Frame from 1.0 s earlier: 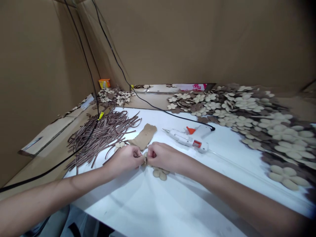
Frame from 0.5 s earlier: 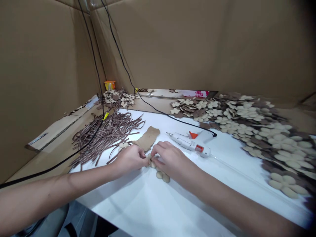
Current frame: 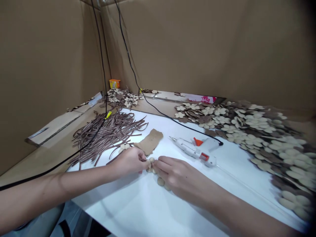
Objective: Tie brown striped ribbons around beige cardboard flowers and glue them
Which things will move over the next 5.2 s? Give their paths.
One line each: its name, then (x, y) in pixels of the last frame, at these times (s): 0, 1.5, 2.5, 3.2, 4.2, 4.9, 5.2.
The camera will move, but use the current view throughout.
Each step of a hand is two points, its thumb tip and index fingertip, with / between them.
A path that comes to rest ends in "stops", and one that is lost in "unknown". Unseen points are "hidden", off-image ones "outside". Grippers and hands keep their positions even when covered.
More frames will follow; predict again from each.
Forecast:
brown striped ribbon: hidden hidden hidden (159, 142) (155, 166) (178, 138) (183, 138)
left hand: (150, 162)/(143, 167) (151, 173)/(154, 169) (151, 176)/(154, 169) (144, 183)/(154, 172) (142, 179)/(153, 170) (143, 174)/(155, 169) (141, 175)/(155, 168)
right hand: (161, 171)/(159, 181) (169, 160)/(152, 157) (121, 126)/(126, 126) (156, 136)/(161, 147) (159, 168)/(150, 166) (179, 139)/(178, 153) (183, 146)/(180, 151)

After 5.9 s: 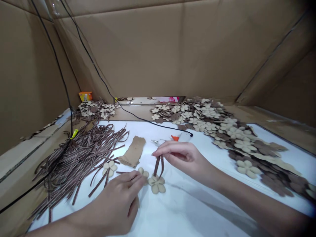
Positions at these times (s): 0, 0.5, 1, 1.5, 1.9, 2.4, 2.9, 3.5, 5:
brown striped ribbon: (159, 160) (159, 159) (160, 151) (163, 153) (166, 154) (167, 151) (164, 153) (158, 155) (159, 160)
left hand: (134, 197)/(149, 179) (134, 194)/(148, 181) (133, 194)/(148, 179) (132, 193)/(147, 179) (130, 183)/(142, 173) (136, 163)/(140, 155) (175, 152)/(168, 157) (169, 154)/(162, 160) (167, 154)/(166, 162)
right hand: (163, 153)/(153, 157) (158, 152)/(152, 144) (161, 143)/(159, 148) (161, 143)/(159, 146) (164, 141)/(161, 147) (168, 139)/(161, 149) (167, 145)/(163, 156) (162, 149)/(162, 156) (165, 149)/(164, 157)

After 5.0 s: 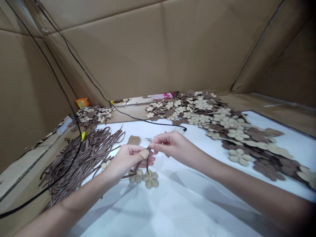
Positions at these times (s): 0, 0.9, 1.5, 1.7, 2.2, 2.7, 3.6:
left hand: (153, 150)/(155, 157) (155, 155)/(155, 162) (154, 154)/(154, 161) (155, 154)/(154, 163) (155, 153)/(157, 163) (156, 155)/(158, 162) (154, 151)/(155, 165)

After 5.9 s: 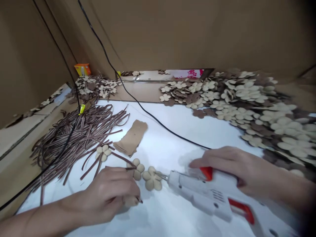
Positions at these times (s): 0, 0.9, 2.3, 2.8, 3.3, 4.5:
white hot glue gun with orange trigger: (213, 196) (209, 198) (221, 175) (190, 145) stops
brown striped ribbon: (137, 197) (144, 211) (144, 207) (143, 197) (142, 185) (141, 186)
left hand: (128, 191)/(140, 202) (134, 205)/(145, 211) (133, 199)/(142, 209) (128, 184)/(138, 194) (146, 189)/(144, 200) (151, 182)/(145, 197)
right hand: (227, 179)/(192, 170) (230, 179)/(203, 181) (220, 167)/(201, 164) (214, 144)/(193, 134) (160, 180)/(157, 172) (156, 175)/(155, 185)

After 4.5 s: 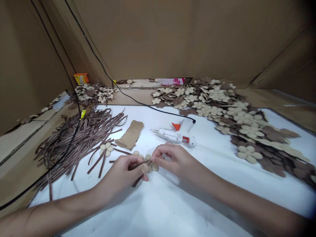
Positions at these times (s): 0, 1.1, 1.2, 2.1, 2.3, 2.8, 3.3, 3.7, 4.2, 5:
brown striped ribbon: (143, 169) (148, 163) (148, 163) hidden hidden hidden (144, 162) hidden hidden (145, 169)
left hand: (152, 163)/(148, 177) (149, 161)/(144, 173) (148, 163)/(145, 173) (148, 163)/(141, 170) (146, 163)/(140, 170) (145, 164)/(139, 171) (140, 161)/(134, 169) (154, 193)/(158, 167) (159, 204)/(160, 179) (141, 196)/(158, 173)
right hand: (154, 159)/(155, 167) (152, 157)/(156, 165) (153, 158)/(156, 167) (156, 161)/(158, 162) (155, 159)/(159, 162) (155, 161)/(156, 160) (152, 162)/(154, 153) (147, 154)/(150, 151) (156, 166)/(158, 160) (174, 163)/(167, 157)

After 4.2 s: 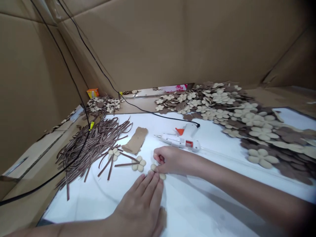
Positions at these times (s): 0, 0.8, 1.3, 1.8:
left hand: (163, 207)/(164, 182) (145, 199)/(161, 176) (143, 198)/(161, 182) (143, 198)/(162, 182)
right hand: (160, 170)/(161, 165) (174, 165)/(168, 160) (201, 221)/(198, 221) unknown

